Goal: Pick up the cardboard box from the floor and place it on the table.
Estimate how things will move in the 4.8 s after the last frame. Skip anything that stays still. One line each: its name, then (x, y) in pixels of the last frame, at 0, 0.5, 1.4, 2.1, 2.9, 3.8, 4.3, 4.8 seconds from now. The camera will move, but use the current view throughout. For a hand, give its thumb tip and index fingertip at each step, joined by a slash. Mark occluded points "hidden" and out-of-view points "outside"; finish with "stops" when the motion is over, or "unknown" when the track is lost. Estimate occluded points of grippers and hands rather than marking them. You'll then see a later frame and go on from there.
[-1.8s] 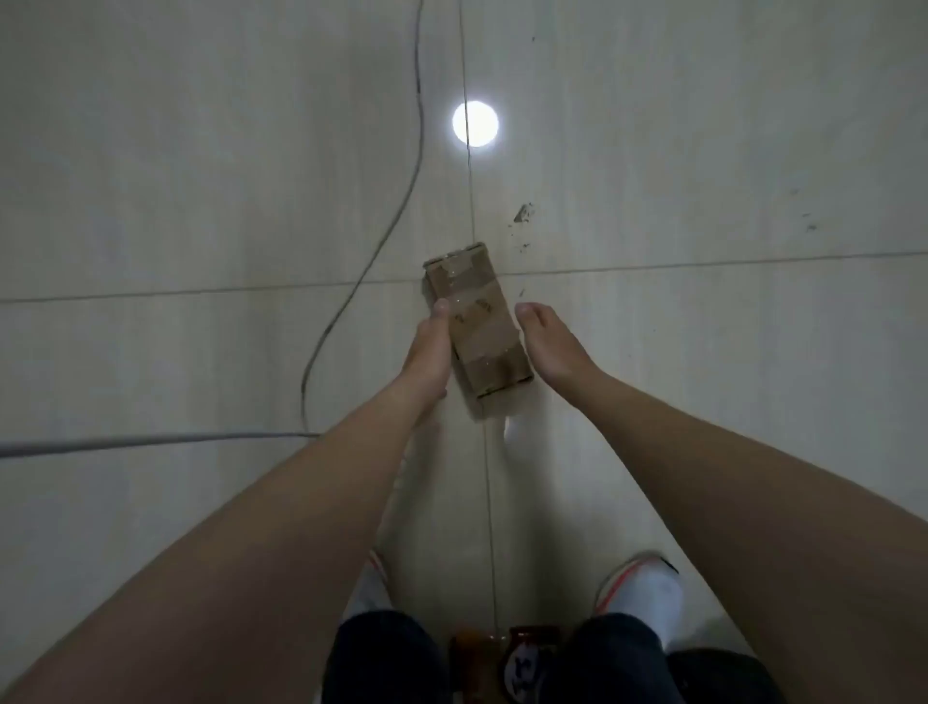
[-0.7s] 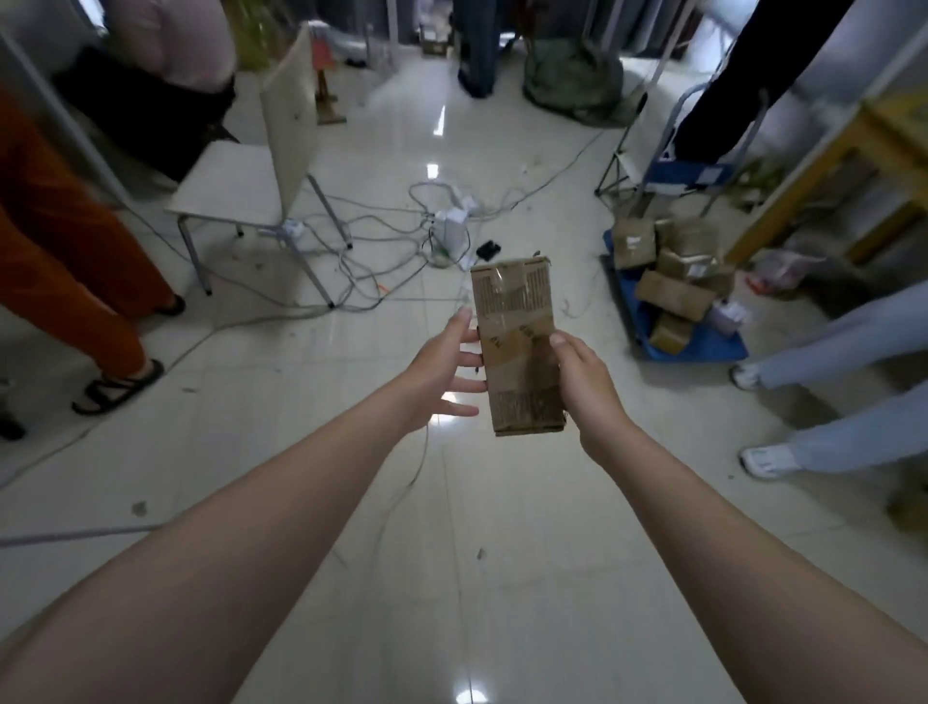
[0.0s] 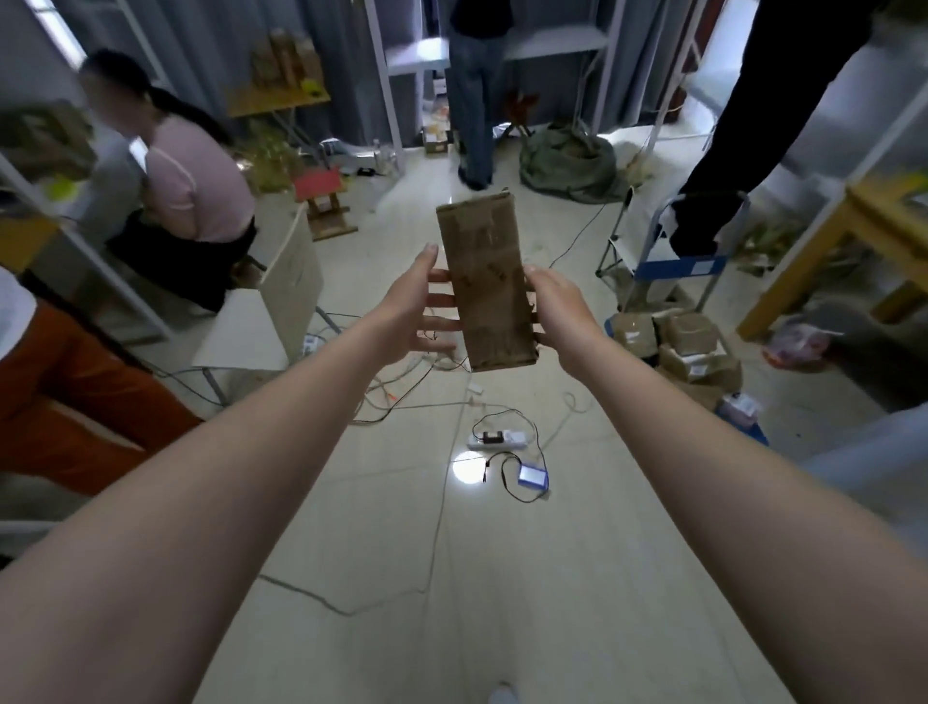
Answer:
long cardboard box with white label: (487, 282) (461, 129) (469, 34) outside outside outside outside outside
left hand: (433, 247)/(463, 286) (423, 115)/(444, 149) (437, 30)/(447, 59) outside/(413, 4) outside outside outside outside/(227, 7)
right hand: (528, 267)/(504, 279) (493, 127)/(476, 144) (479, 35)/(469, 50) outside outside outside outside outside/(237, 0)

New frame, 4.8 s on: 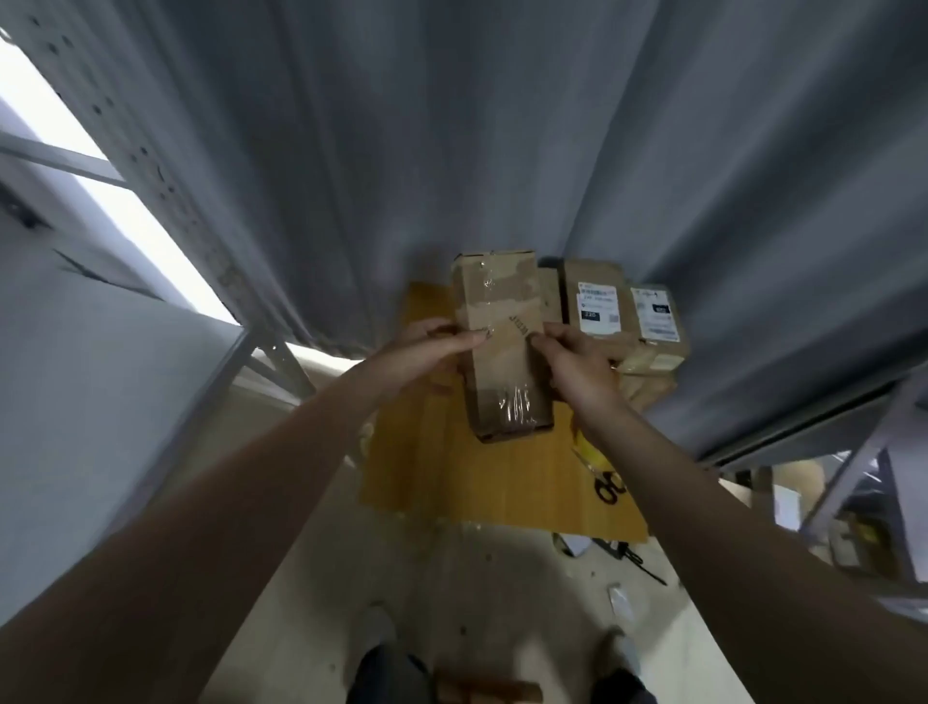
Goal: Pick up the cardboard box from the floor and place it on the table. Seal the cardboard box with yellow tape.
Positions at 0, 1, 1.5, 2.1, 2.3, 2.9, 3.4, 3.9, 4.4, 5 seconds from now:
long cardboard box with white label: (503, 345) (543, 570) (536, 696) outside (496, 656) (511, 529) (513, 635) stops
yellow tape roll: (589, 447) (589, 447) (589, 447) (589, 447) (589, 447) (589, 430) (569, 456) (538, 495) stops
left hand: (490, 336)/(477, 333) (524, 417)/(524, 402) (504, 475)/(502, 463) (480, 511)/(473, 487) (471, 481)/(415, 447) (503, 473)/(504, 431) (561, 482)/(556, 454) (543, 514)/(542, 500) (540, 517)/(540, 510) (543, 496)/(537, 504)
right hand: (536, 334)/(527, 330) (545, 412)/(540, 409) (538, 502)/(533, 480) (519, 532)/(519, 505) (529, 495)/(528, 484) (578, 445)/(593, 432) (570, 456)/(570, 458) (540, 495)/(540, 476) (546, 468)/(540, 475) (552, 467)/(546, 474)

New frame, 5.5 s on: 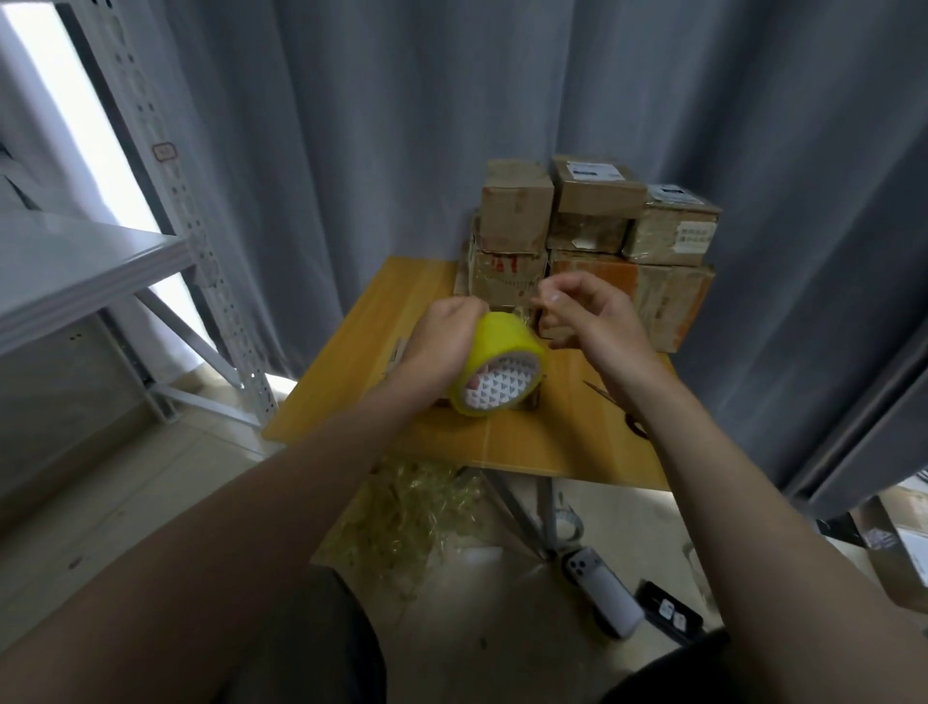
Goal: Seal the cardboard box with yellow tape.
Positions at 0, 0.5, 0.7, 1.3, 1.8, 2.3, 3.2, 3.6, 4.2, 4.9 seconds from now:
long cardboard box with white label: (399, 363) (399, 363) (399, 363) (399, 363) (399, 363) (399, 363) (399, 363) (399, 363) (444, 369) (427, 400)
yellow tape roll: (497, 366) (486, 390) (519, 358) (547, 372) (526, 414) (496, 421) (490, 435) (493, 430) (460, 451) (460, 485)
left hand: (485, 297)/(495, 318) (492, 313)/(501, 345) (471, 285)/(480, 329) (553, 340)/(536, 355) (537, 350)/(550, 360) (509, 357)/(525, 378) (520, 399)/(522, 407) (523, 397)/(518, 402) (495, 413)/(446, 376) (496, 437)/(468, 391)
right hand: (544, 294)/(535, 292) (506, 344)/(503, 346) (526, 313)/(529, 316) (544, 310)/(549, 318) (541, 294)/(539, 300) (530, 331)/(499, 358) (510, 365)/(506, 380) (520, 314)/(511, 318) (503, 347)/(495, 363) (502, 354)/(497, 368)

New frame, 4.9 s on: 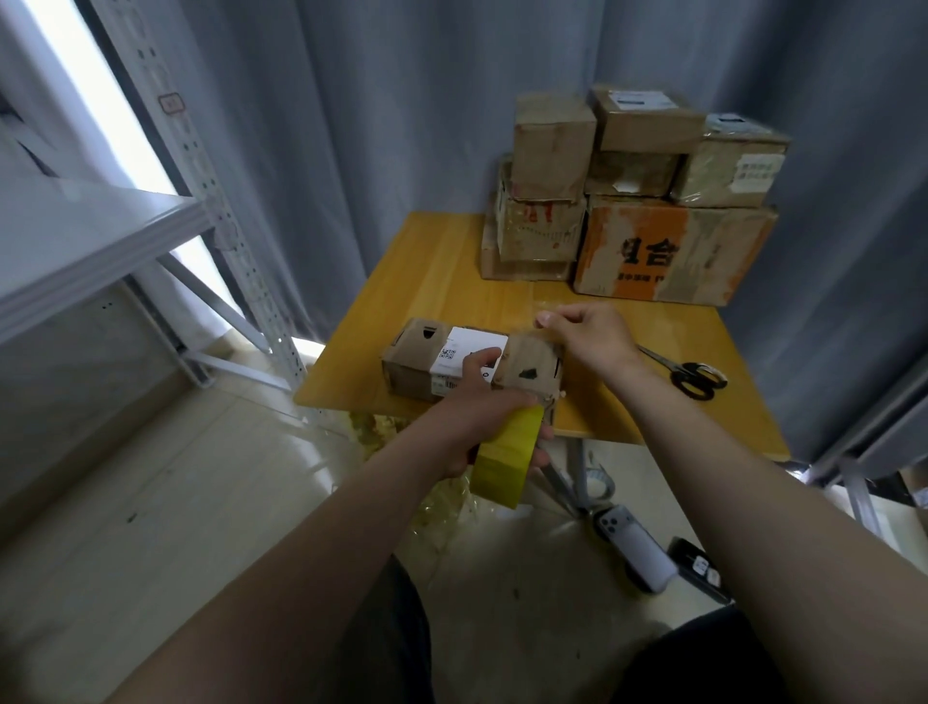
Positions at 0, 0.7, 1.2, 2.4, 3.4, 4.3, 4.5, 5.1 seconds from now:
long cardboard box with white label: (473, 363) (479, 357) (469, 364) (466, 363) (468, 383) (475, 389) (474, 390) (468, 395)
yellow tape roll: (508, 453) (508, 454) (509, 458) (512, 457) (528, 449) (534, 455) (530, 463) (527, 488)
left hand: (536, 400)/(504, 352) (534, 406)/(517, 357) (550, 407)/(515, 350) (542, 406)/(523, 344) (533, 409)/(505, 357) (504, 409)/(521, 343) (497, 415)/(515, 341) (469, 430)/(513, 340)
right hand: (538, 311)/(533, 326) (535, 323)/(557, 355) (522, 382)/(504, 366) (520, 328)/(537, 365) (544, 356)/(566, 398) (529, 401)/(513, 423) (526, 406)/(509, 428) (525, 439)/(505, 476)

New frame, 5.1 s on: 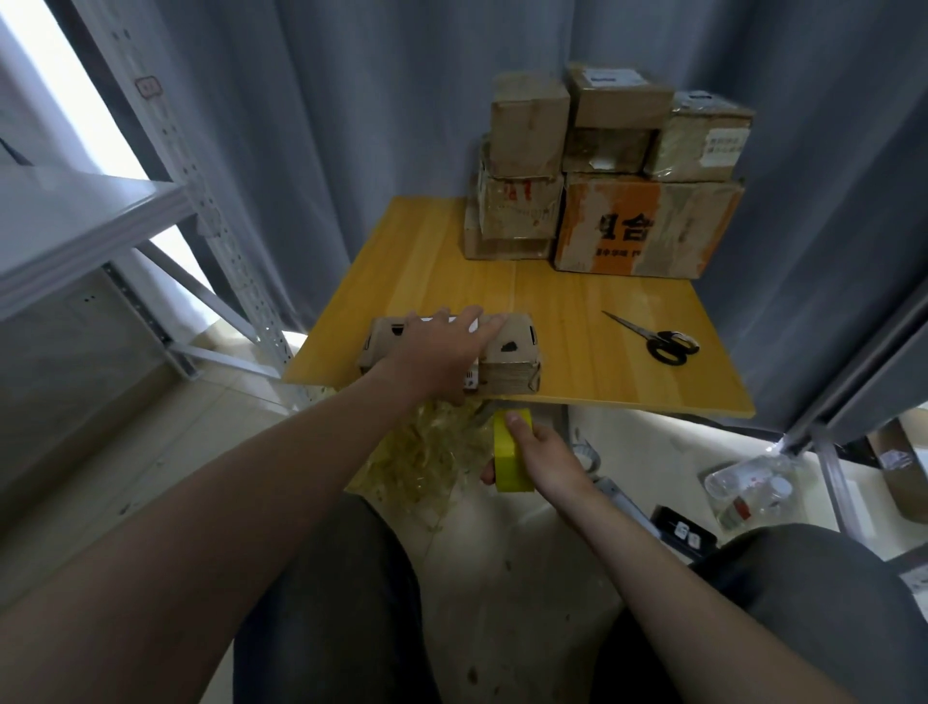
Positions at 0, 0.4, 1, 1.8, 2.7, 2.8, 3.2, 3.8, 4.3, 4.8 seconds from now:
long cardboard box with white label: (451, 354) (456, 345) (446, 354) (438, 347) (445, 331) (442, 331) (444, 330) (444, 344) stops
yellow tape roll: (512, 450) (524, 416) (521, 390) (524, 324) (503, 281) (508, 294) (517, 393) (502, 428) stops
left hand: (456, 400)/(496, 313) (472, 367)/(486, 301) (483, 346)/(512, 287) (473, 310)/(503, 296) (471, 355)/(460, 313) (471, 352)/(462, 310) (478, 365)/(462, 309) (466, 372)/(467, 296) (470, 366)/(468, 298) (469, 376)/(459, 285)
right hand: (509, 404)/(491, 441) (522, 381)/(505, 404) (514, 350)/(504, 370) (508, 301)/(509, 296) (491, 231)/(490, 276) (489, 240)/(489, 288) (497, 345)/(493, 376) (483, 386)/(489, 422) (460, 348)/(474, 321) (464, 297)/(488, 325)

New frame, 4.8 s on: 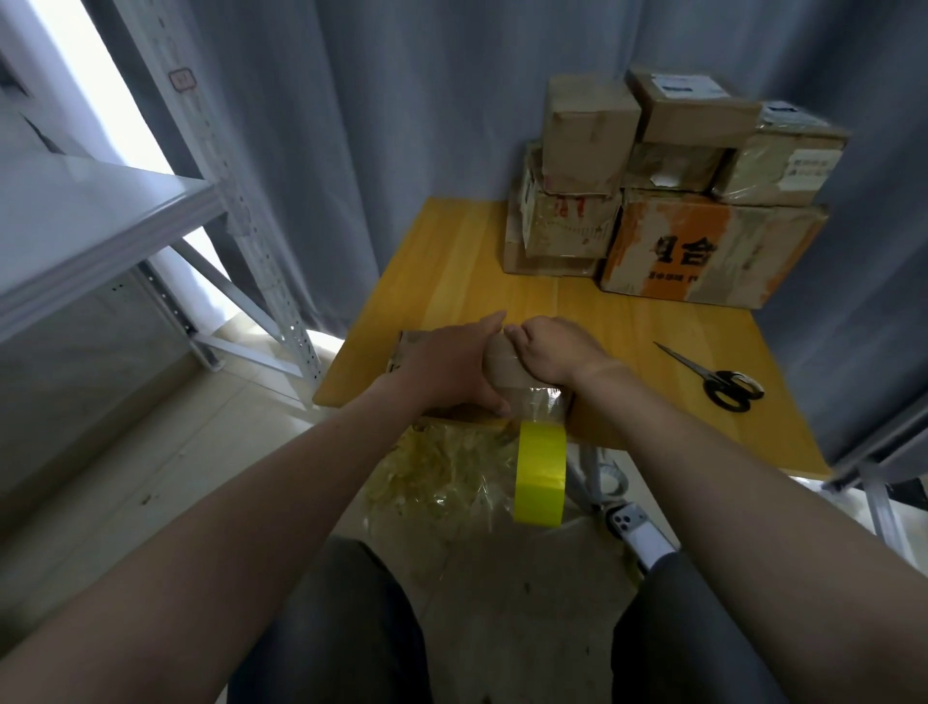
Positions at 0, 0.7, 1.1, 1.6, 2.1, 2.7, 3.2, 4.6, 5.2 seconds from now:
long cardboard box with white label: (481, 372) (484, 383) (474, 389) (474, 384) (477, 370) (481, 372) (475, 383) (478, 380) (490, 376)
yellow tape roll: (541, 473) (559, 460) (583, 387) (566, 330) (590, 405) (559, 461) (558, 460) (571, 363) (575, 393)
left hand: (510, 413)/(503, 310) (516, 404)/(505, 341) (528, 364)/(495, 374) (534, 379)/(523, 357) (533, 374)/(518, 318) (524, 382)/(522, 321) (516, 374)/(510, 350) (510, 347)/(504, 321) (527, 399)/(514, 323)
right hand: (507, 324)/(530, 354) (572, 374)/(590, 373) (582, 351)/(566, 376) (577, 294)/(557, 327) (606, 356)/(597, 409) (554, 442)/(558, 466) (492, 287)/(499, 286) (578, 345)/(564, 367) (587, 352)/(561, 397)

